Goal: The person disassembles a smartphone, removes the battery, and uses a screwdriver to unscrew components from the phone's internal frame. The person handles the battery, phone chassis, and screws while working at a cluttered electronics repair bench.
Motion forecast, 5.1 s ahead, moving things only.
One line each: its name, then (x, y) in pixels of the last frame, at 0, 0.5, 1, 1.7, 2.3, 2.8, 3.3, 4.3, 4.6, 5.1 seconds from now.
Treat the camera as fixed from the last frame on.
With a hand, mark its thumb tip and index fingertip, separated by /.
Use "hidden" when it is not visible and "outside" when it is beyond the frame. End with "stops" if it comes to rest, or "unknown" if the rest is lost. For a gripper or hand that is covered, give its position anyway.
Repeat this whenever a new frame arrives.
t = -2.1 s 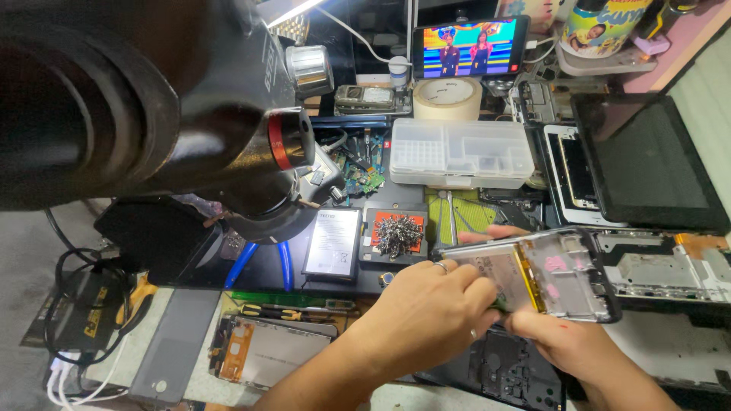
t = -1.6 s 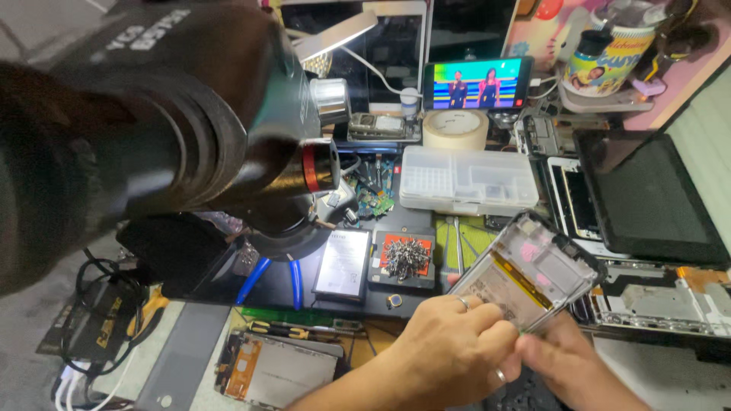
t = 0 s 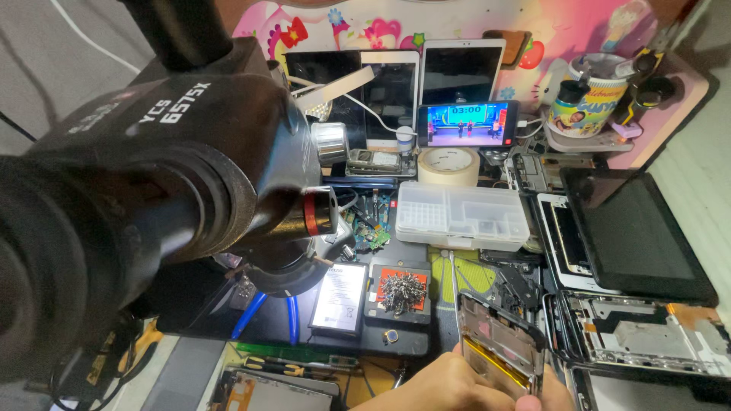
smartphone chassis with exposed internal frame: (499, 348) (523, 333) (548, 312) (534, 322) (538, 316) (541, 320) (550, 311) (540, 317) (545, 322) (549, 309)
phone battery with yellow edge and green tab: (493, 368) (485, 340) (491, 309) (504, 339) (452, 317) (458, 302) (477, 308) (346, 296) stops
left hand: (496, 408)/outside (489, 387)/(466, 392) (467, 313)/(465, 302) (471, 328)/(471, 314) (433, 287)/(435, 287) (450, 284)/(443, 289) (453, 333)/(452, 272) (346, 343)/(356, 312) (366, 352)/(376, 324) (533, 380)/(519, 371)
right hand: (541, 386)/(502, 344) (536, 336)/(503, 321) (506, 327)/(511, 297) (529, 317)/(518, 294) (542, 303)/(514, 277) (535, 318)/(511, 282) (566, 298)/(530, 269) (576, 288)/(512, 273) (598, 291)/(518, 275) (629, 297)/(515, 264)

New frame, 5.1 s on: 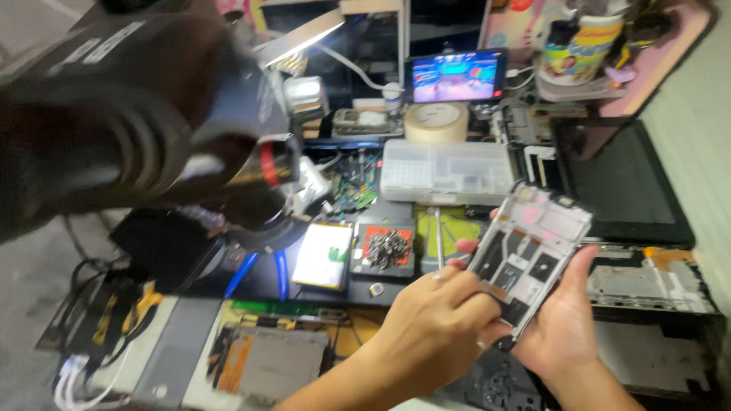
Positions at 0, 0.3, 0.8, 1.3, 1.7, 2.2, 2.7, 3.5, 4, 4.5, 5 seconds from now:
smartphone chassis with exposed internal frame: (525, 260) (513, 271) (507, 270) (514, 263) (513, 264) (524, 265) (532, 256) (507, 252) (502, 259) (507, 252) (513, 245)
left hand: (503, 328)/(488, 319) (467, 285)/(445, 279) (460, 285)/(448, 279) (458, 283)/(450, 278) (460, 291)/(446, 285) (455, 294)/(443, 283) (497, 362)/(465, 248) (477, 342)/(474, 277) (480, 345)/(471, 259) (481, 343)/(456, 263) (478, 330)/(439, 238)
right hand: (606, 244)/(493, 217) (585, 242)/(487, 225) (583, 236)/(483, 227) (597, 237)/(487, 221) (597, 239)/(487, 221) (609, 251)/(500, 218) (605, 265)/(518, 216) (510, 280)/(516, 219) (509, 286)/(532, 212) (521, 281)/(515, 220) (508, 281)/(494, 253)

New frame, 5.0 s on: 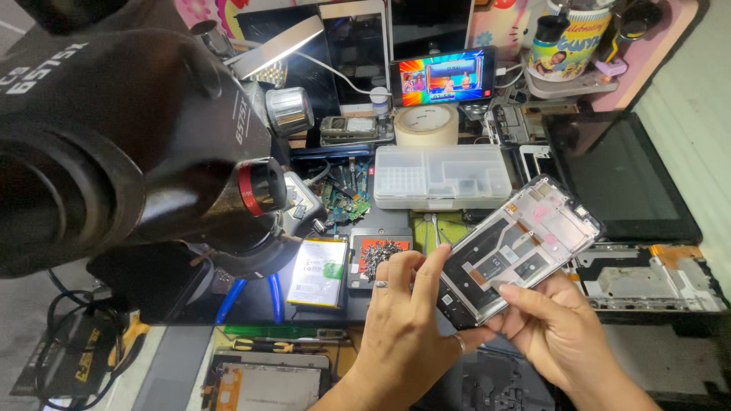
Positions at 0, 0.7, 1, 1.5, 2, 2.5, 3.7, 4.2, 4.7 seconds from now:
smartphone chassis with exposed internal frame: (516, 251) (514, 243) (505, 213) (494, 248) (516, 250) (536, 241) (540, 244) (522, 249) (533, 245)
left hand: (485, 343)/(440, 248) (442, 305)/(470, 275) (411, 275)/(413, 248) (423, 274)/(421, 251) (474, 321)/(489, 306) (452, 302)/(469, 288) (414, 316)/(402, 299) (384, 396)/(366, 382) (369, 384)/(358, 391)
right hand: (512, 288)/(496, 259) (525, 268)/(507, 235) (550, 272)/(561, 206) (546, 251)/(580, 207) (585, 257)/(520, 201) (517, 273)/(522, 208) (566, 253)/(505, 217) (518, 294)/(498, 232) (530, 277)/(507, 224)

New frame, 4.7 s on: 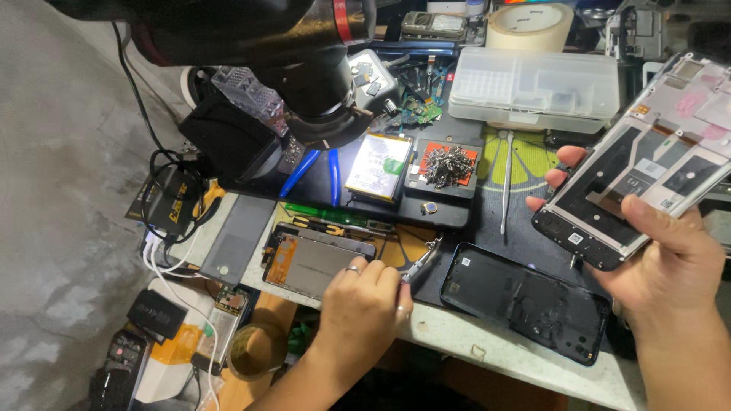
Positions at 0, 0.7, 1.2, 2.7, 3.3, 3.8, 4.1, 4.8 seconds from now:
smartphone chassis with exposed internal frame: (640, 162) (621, 177) (619, 179) (655, 170) (668, 167) (660, 167) (656, 169) (632, 174)
precision screwdriver with red cap: (416, 268) (391, 345) (381, 323) (506, 190) (511, 193) (512, 196) (511, 201) (507, 212)
spare phone display with orange flex cable: (316, 261) (313, 268) (311, 261) (303, 248) stops
left hand: (406, 286)/(394, 289) (370, 344)/(361, 332) (362, 328)/(354, 319) (483, 215)/(492, 185) (473, 225)/(496, 188) (473, 228)/(499, 192) (479, 232)/(500, 203) (495, 241)/(501, 218)
right hand: (624, 195)/(609, 138) (634, 194)/(594, 154) (639, 197)/(598, 153) outside/(622, 138) outside/(633, 132) outside/(624, 134) outside/(611, 140) outside/(587, 150)

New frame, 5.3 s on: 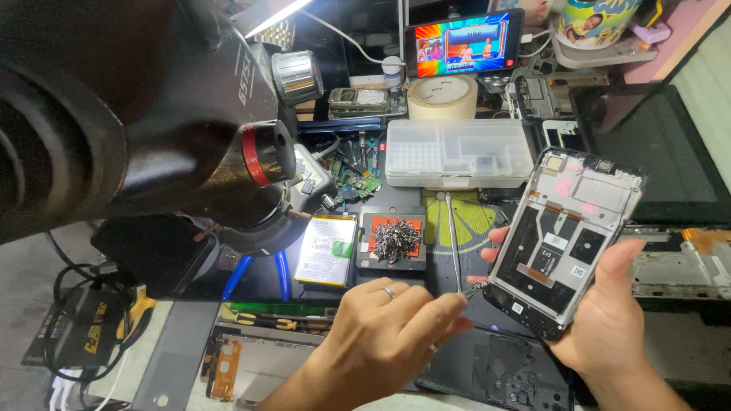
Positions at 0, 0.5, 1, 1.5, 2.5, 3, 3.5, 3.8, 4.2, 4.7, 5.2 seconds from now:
smartphone chassis with exposed internal frame: (562, 242) (563, 240) (565, 238) (563, 241) (561, 238) (552, 240) (539, 249) (537, 250) (542, 248) (536, 253) (545, 246)
precision screwdriver with red cap: (465, 296) (460, 295) (461, 290) (459, 295) (460, 290) (436, 272) (436, 271) (436, 272) (429, 267) (431, 271) (430, 264)
left hand: (458, 324)/(466, 300) (446, 323)/(457, 303) (438, 319)/(454, 297) (452, 320)/(452, 301) (439, 310)/(443, 290) (418, 285)/(419, 275) (418, 285)/(419, 278) (419, 285)/(420, 278) (414, 277)/(409, 269) stops
right hand: (644, 241)/(522, 211) (640, 238)/(524, 210) (643, 235)/(527, 207) (638, 236)/(524, 208) (640, 233)/(524, 211) (627, 228)/(515, 212) (615, 238)/(499, 222) (614, 236)/(499, 222) (620, 235)/(504, 221) (616, 240)/(499, 227) (628, 228)/(510, 214)

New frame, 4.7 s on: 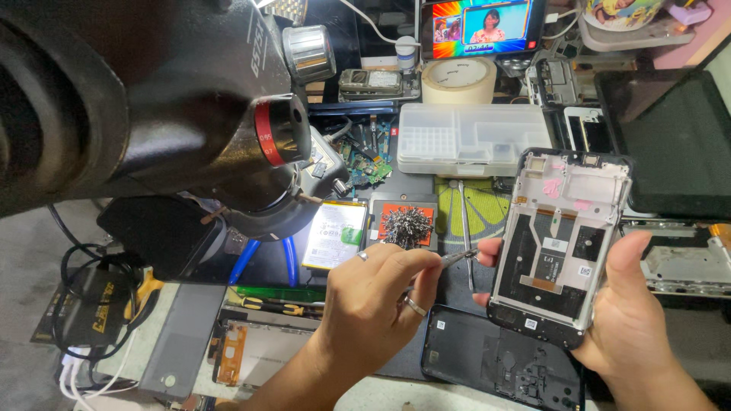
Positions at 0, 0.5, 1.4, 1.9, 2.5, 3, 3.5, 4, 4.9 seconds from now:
smartphone chassis with exposed internal frame: (559, 245) (569, 239) (579, 233) (577, 237) (566, 239) (560, 245) (571, 238) (562, 243) (566, 237)
precision screwdriver with red cap: (449, 260) (448, 253) (503, 301) (506, 303) (504, 305) (503, 312) (502, 304) (500, 306) (508, 302)
left hand: (433, 268)/(429, 259) (431, 270)/(428, 257) (481, 332)/(498, 316) (477, 349)/(497, 326) (477, 349)/(494, 326) (477, 352)/(494, 320) (484, 340)/(495, 320) (491, 330)/(490, 309) (485, 330)/(498, 321)
right hand: (649, 234)/(518, 218) (663, 221)/(531, 204) (669, 220)/(544, 200) (660, 225)/(540, 204) (645, 222)/(526, 210) (639, 226)/(524, 216) (654, 222)/(537, 203) (640, 225)/(527, 213) (648, 222)/(531, 210)

